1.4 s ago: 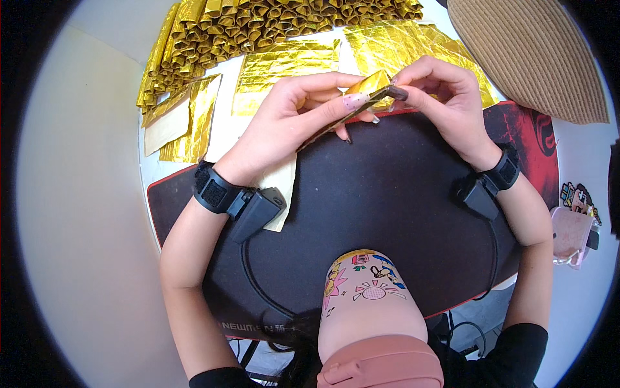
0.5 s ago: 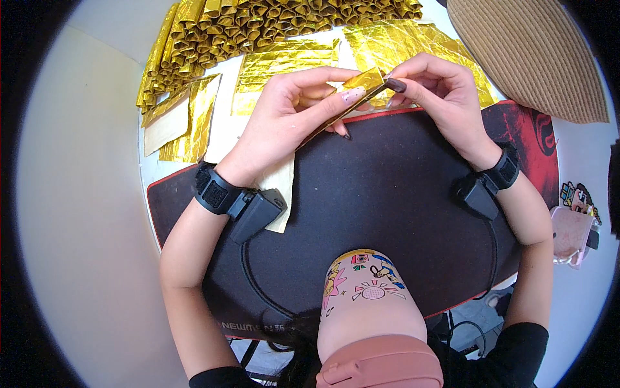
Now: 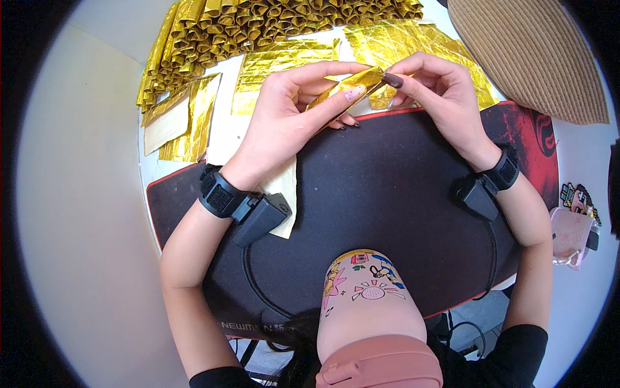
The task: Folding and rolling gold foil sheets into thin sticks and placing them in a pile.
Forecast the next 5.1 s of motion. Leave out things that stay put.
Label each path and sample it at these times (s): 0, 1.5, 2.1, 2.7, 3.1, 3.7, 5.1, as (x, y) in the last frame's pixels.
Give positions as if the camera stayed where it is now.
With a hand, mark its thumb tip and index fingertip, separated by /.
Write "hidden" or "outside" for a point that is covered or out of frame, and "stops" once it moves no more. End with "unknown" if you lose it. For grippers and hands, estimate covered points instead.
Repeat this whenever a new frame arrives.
rolled gold foil stick: (347, 89) (355, 75) (350, 84) (341, 73) (331, 101) (337, 116) (342, 126)
left hand: (356, 96)/(362, 71) (349, 90)/(345, 81) (351, 96)/(349, 85) (336, 76)/(321, 32) (325, 61)/(337, 35) (355, 84)/(363, 60) (366, 92)/(376, 80)
right hand: (396, 81)/(385, 78) (406, 64)/(401, 59) (405, 75)/(390, 60) (409, 88)/(396, 75) (389, 112)/(376, 96) (374, 76)/(364, 53) (379, 79)/(361, 61)

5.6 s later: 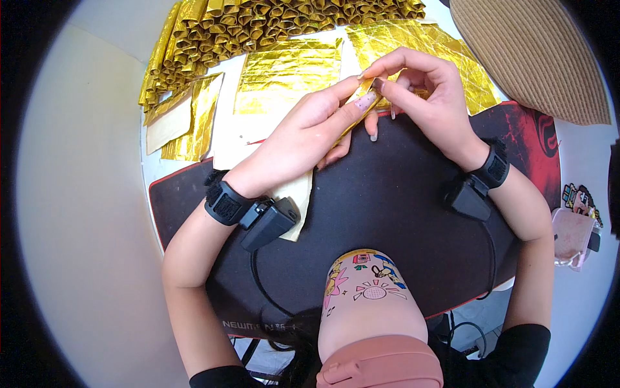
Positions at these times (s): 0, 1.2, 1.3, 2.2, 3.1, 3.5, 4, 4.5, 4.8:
rolled gold foil stick: (349, 124) (361, 130) (361, 130) (362, 127) (361, 121) (360, 137) (360, 141) stops
left hand: (368, 103)/(380, 85) (385, 146)/(384, 125) (385, 147)/(385, 126) (383, 140)/(382, 140) (379, 129)/(385, 146) (376, 144)/(375, 170) (373, 151)/(376, 170) (372, 158)/(376, 174) (373, 158)/(382, 170)
right hand: (383, 83)/(370, 77) (398, 102)/(384, 98) (399, 103)/(384, 99) (401, 117)/(384, 108) (396, 114)/(377, 103) (395, 131)/(377, 121) (393, 130)/(386, 127) (405, 140)/(394, 135) (401, 138)/(398, 139)

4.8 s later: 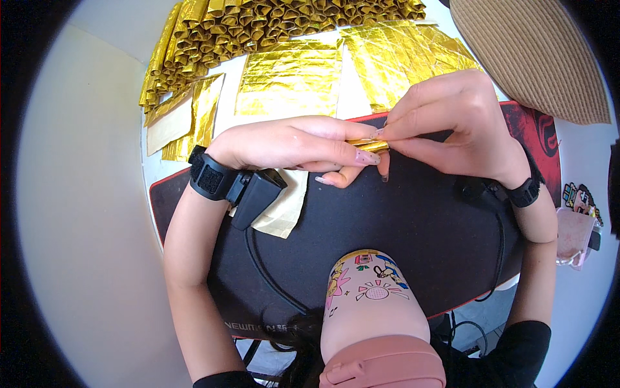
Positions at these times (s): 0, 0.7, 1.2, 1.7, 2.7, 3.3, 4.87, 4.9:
rolled gold foil stick: (362, 145) (352, 83) (335, 80) (326, 83) (318, 41) (166, 30) hidden hidden
left hand: (374, 159)/(383, 170) (336, 81)/(349, 75) (340, 80)/(345, 73) (346, 89)/(353, 76) (310, 52)/(310, 38) (154, 8)/(152, 6) (139, 180)/(80, 109) (149, 149)/(93, 71)
right hand: (402, 139)/(398, 139) (405, 77)/(386, 58) (391, 82)/(381, 70) (388, 85)/(378, 72) (398, 70)/(392, 36) (378, 82)/(367, 56) (385, 93)/(376, 93) (392, 92)/(384, 92)

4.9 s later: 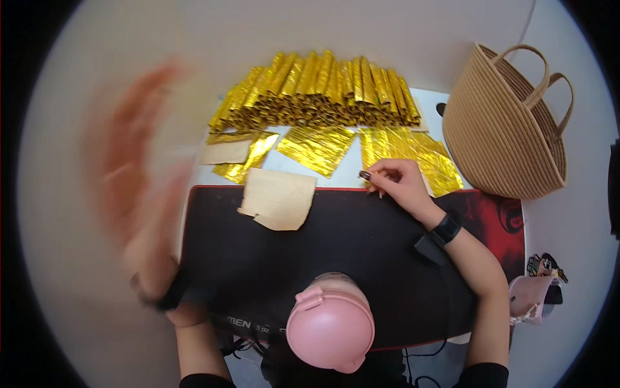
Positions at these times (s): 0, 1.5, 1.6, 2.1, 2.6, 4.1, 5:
gold foil sheet with cream backing: (227, 150) (238, 136) (262, 135) (329, 180) (335, 184) (342, 186) (345, 187)
left hand: (219, 165)/(201, 102) (238, 136)/(228, 131) (263, 124)/(250, 119) (336, 165)/(332, 150) (340, 178)/(342, 166) (340, 154)/(345, 146) (341, 150)/(340, 148)
right hand: (370, 176)/(365, 176) (360, 183)/(349, 165) (368, 178)/(361, 139) (361, 189)/(352, 174) (362, 181)/(356, 171) (373, 164)/(368, 157) (377, 160)/(369, 150)

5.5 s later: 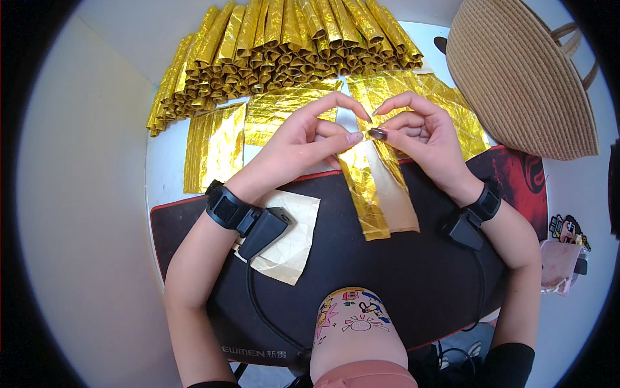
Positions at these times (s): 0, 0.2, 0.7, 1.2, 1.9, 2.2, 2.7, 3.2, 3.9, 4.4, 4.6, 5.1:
gold foil sheet with cream backing: (378, 184) (378, 165) (365, 121) (346, 120) (340, 137) (344, 141) (343, 145) (344, 148) (348, 135) (353, 136) (351, 127) (361, 100)
left hand: (358, 133)/(358, 128) (352, 123)/(362, 113) (324, 95)/(337, 79) (301, 86)/(320, 72) (322, 104)/(313, 84) (327, 106)/(316, 72) (326, 106)/(309, 90) (332, 114)/(331, 101) (322, 100)/(329, 84) (328, 104)/(332, 85) (317, 97)/(325, 83) (316, 95)/(316, 71)
right hand: (386, 134)/(380, 112) (382, 133)/(381, 102) (395, 124)/(387, 100) (382, 138)/(367, 115) (375, 161)/(362, 135) (376, 152)/(360, 121) (377, 151)/(362, 114) (373, 194)/(359, 186) (376, 177)/(364, 168) (374, 177)/(370, 171) (374, 168)/(372, 164) (397, 121)/(412, 96)

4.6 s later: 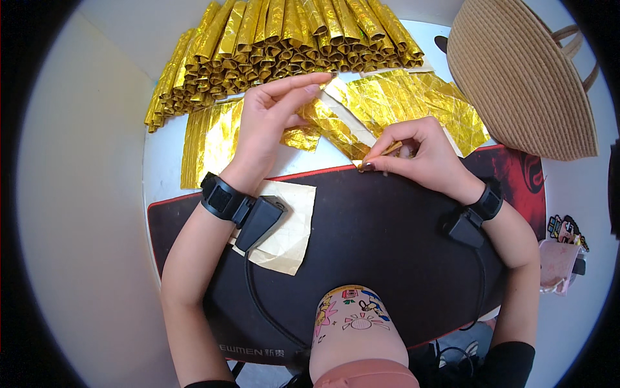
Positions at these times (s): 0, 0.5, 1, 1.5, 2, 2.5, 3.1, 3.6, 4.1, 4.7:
gold foil sheet with cream backing: (351, 123) (362, 96) (360, 93) (358, 102) (358, 114) (357, 116) (355, 113) (358, 117) (363, 101) (361, 104)
left hand: (317, 92)/(326, 79) (316, 90)/(317, 67) (322, 96)/(318, 69) (314, 85)/(313, 69) (325, 105)/(333, 92) (316, 104)/(318, 98) (327, 108)/(333, 88) (328, 116)/(329, 93) (323, 90)/(330, 68) (329, 102)/(335, 86)
right hand: (373, 164)/(372, 161) (398, 117)/(412, 93) (399, 118)/(404, 85) (408, 105)/(401, 84) (410, 110)/(399, 99) (408, 115)/(399, 106) (403, 116)/(394, 96) (405, 116)/(394, 102) (414, 105)/(402, 90) (414, 104)/(403, 93)

